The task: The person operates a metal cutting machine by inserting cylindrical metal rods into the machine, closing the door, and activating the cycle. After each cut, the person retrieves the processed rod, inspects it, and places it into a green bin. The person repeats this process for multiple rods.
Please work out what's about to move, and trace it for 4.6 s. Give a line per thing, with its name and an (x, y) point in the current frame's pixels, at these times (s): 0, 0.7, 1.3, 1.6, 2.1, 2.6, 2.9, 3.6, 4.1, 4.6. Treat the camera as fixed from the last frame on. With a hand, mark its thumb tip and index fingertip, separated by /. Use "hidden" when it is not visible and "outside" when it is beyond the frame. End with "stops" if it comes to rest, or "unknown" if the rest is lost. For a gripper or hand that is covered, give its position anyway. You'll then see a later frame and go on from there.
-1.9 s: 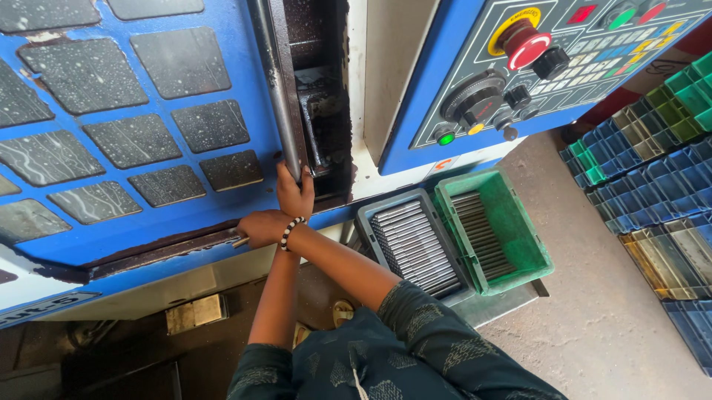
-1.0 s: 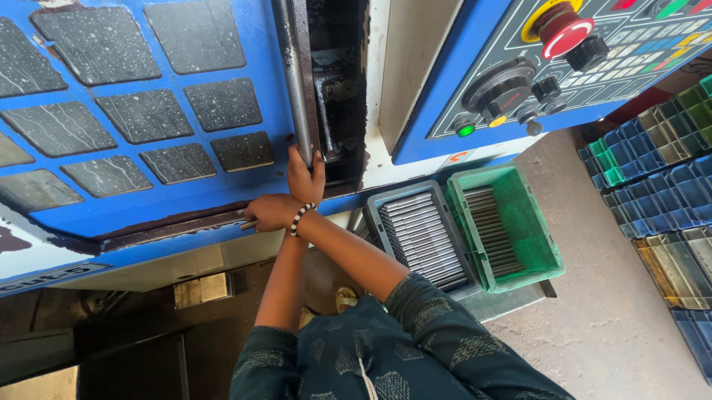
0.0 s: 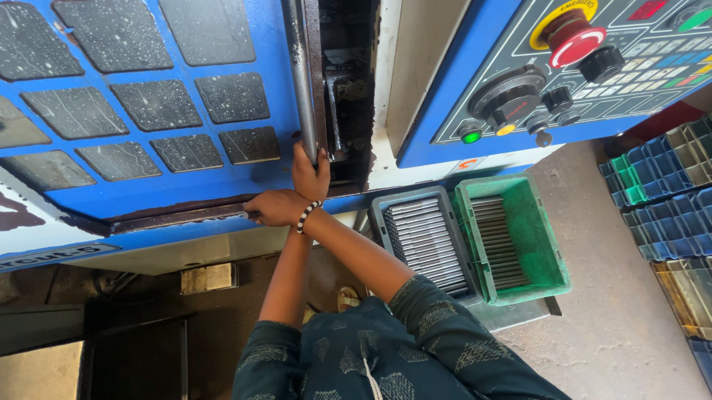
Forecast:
steel rod: (254, 216) (265, 212) (230, 219) (199, 225) (186, 233) (167, 233) (169, 230) stops
left hand: (323, 148)/(313, 141) (329, 143)/(319, 136) (306, 150)/(291, 141) (279, 155)/(265, 144) (268, 166)/(252, 153) (247, 166)/(231, 153) stops
right hand: (256, 221)/(256, 218) (268, 221)/(266, 215) (230, 228)/(226, 220) (198, 235)/(196, 227) (186, 244)/(187, 233) (169, 245)/(168, 233) (170, 242)/(171, 231) stops

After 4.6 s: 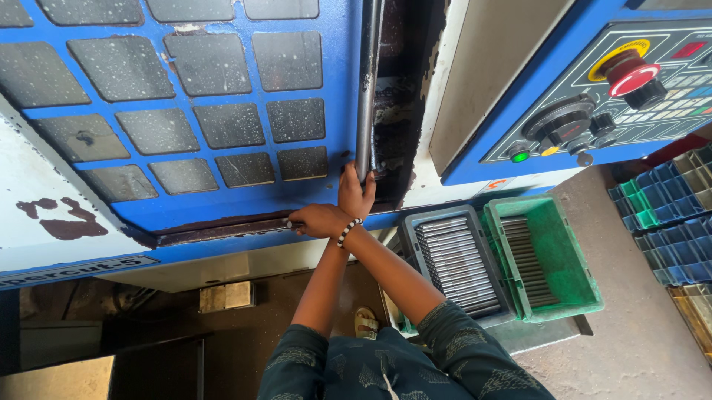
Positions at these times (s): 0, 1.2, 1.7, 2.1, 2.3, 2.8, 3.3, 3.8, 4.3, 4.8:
steel rod: (294, 224) (295, 224) (295, 225) (297, 223) (298, 222) (294, 222) (289, 222) (280, 221) (262, 219) (237, 222)
left hand: (373, 170)/(362, 160) (373, 170)/(361, 159) (374, 171)/(362, 160) (375, 170)/(364, 160) (375, 169)/(364, 159) (372, 170)/(360, 158) (368, 169)/(357, 158) (361, 169)/(349, 158) (344, 174)/(334, 159) (321, 183)/(307, 164)
right hand: (297, 234)/(295, 227) (297, 234)/(296, 227) (298, 234)/(297, 229) (300, 233)/(299, 227) (301, 232)/(299, 226) (296, 232)/(293, 225) (291, 231)/(291, 227) (281, 231)/(283, 224) (260, 228)/(259, 219) (230, 229)/(233, 218)

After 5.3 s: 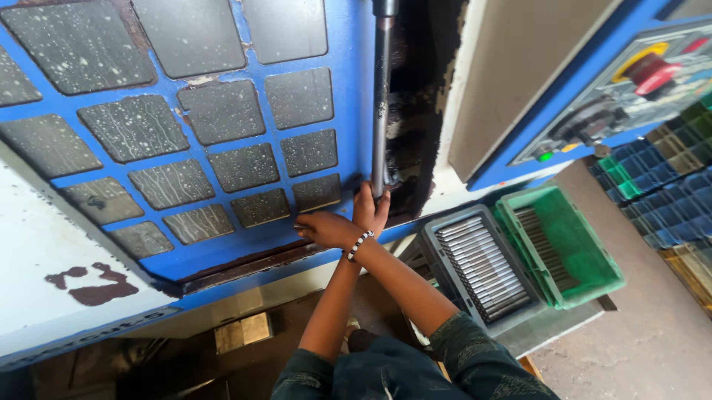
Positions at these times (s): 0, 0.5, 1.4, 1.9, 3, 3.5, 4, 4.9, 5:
blue sliding door with dark window grid: (217, 136) (189, 127) (119, 168) (115, 169) (134, 180) (133, 176) (143, 187) (195, 234) (213, 220)
steel rod: (303, 229) (262, 185) (239, 141) (224, 118) (221, 101) (218, 99) (220, 109) (269, 164) (269, 164)
shiny machined steel rod: hidden hidden (223, 121) (227, 118) (246, 132) (240, 138) (251, 147) (531, 219) (583, 206)
left hand: (389, 190)/(378, 184) (347, 175)/(336, 179) (181, 184)/(182, 192) (176, 186)/(174, 190) (186, 186)/(184, 189) (186, 190)/(186, 194) (183, 194)/(179, 198) (228, 230)/(213, 227) (261, 222)/(248, 218)
right hand: (297, 235)/(297, 228) (256, 222)/(245, 216) (229, 115)/(225, 126) (247, 98)/(236, 105) (229, 103)/(247, 115) (218, 137)/(240, 122) (228, 143)/(239, 128) (530, 222)/(524, 212) (585, 212)/(601, 187)

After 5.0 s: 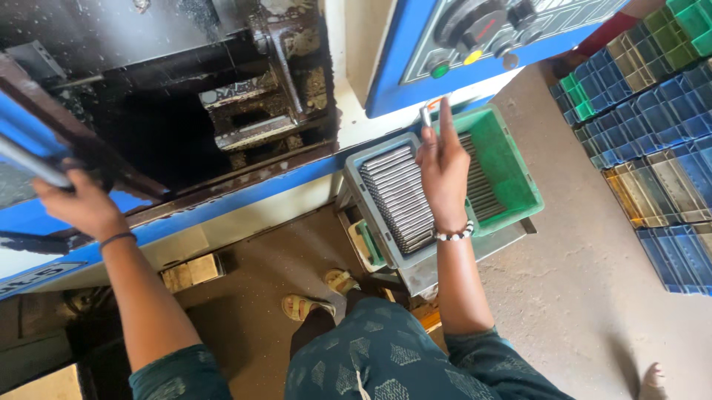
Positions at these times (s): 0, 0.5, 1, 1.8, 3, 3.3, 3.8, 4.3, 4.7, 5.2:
blue sliding door with dark window grid: (44, 156) (153, 116) (188, 131) (188, 131) (188, 131) (188, 131) (188, 131) (188, 131) hidden hidden
shiny machined steel rod: (426, 122) (418, 134) (365, 191) outside outside outside outside outside outside outside
left hand: (65, 157)/(46, 152) (244, 119)/(225, 116) (349, 192)/(343, 180) outside outside outside outside outside outside outside
right hand: (425, 130)/(448, 99) (414, 147)/(414, 137) (368, 202)/(369, 196) outside outside outside outside outside outside outside

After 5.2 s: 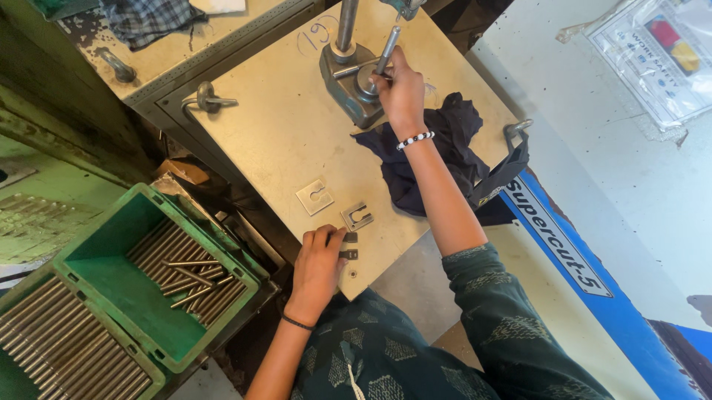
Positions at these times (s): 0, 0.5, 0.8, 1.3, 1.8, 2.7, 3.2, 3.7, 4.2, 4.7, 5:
dull steel rod: hidden hidden hidden hidden hidden hidden (115, 252) outside outside outside outside
left hand: (342, 264)/(343, 229) (344, 262)/(341, 229) (343, 262)/(339, 229) (342, 258)/(337, 229) (266, 310)/(258, 309) outside outside outside outside outside outside
right hand: (374, 77)/(386, 54) (373, 70)/(384, 48) (370, 69)/(383, 48) (371, 66)/(388, 52) (260, 167)/(252, 163) (182, 243)/(180, 227) (129, 241)/(107, 229) outside outside outside outside

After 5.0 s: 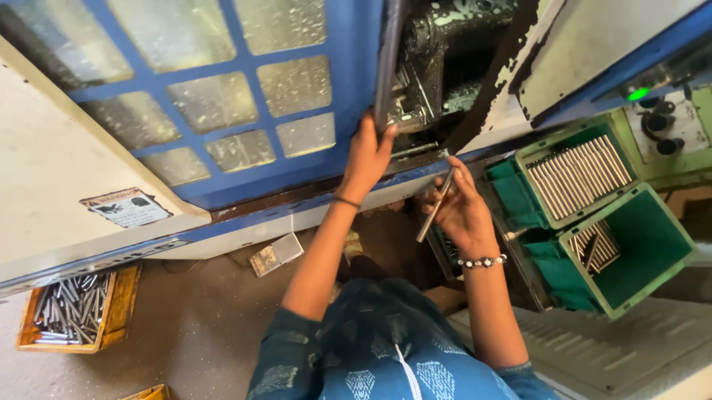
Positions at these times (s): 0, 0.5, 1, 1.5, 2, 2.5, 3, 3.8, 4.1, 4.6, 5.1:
blue sliding door with pale window grid: (228, 94) (160, 119) (115, 143) (154, 164) (128, 195) (108, 199) (108, 184) (152, 188) (145, 193) (190, 171) (232, 151)
dull steel rod: (436, 204) (344, 140) (280, 102) (272, 71) (267, 76) (251, 74) (248, 70) (239, 71) (239, 71) hidden hidden
shiny machined steel rod: hidden hidden (255, 70) (290, 79) (286, 78) (281, 95) (291, 96) (514, 168) (588, 142) (541, 181) (541, 202)
left hand: (395, 126)/(377, 106) (283, 143)/(271, 145) (205, 166)/(195, 170) (205, 164)/(195, 170) (202, 167)/(196, 171) (202, 174)/(196, 178) (200, 170)/(192, 176) (164, 161)/(164, 172) (209, 138)/(199, 146) (264, 145)/(243, 143) (328, 140)/(302, 120)
right hand: (459, 175)/(453, 160) (334, 90)/(323, 83) (270, 52)/(261, 54) (297, 51)/(283, 69) (278, 53)/(274, 69) (264, 88)/(274, 75) (273, 93)/(271, 73) (526, 156)/(540, 131) (577, 125)/(601, 96) (544, 182)/(540, 168) (546, 203)/(547, 202)

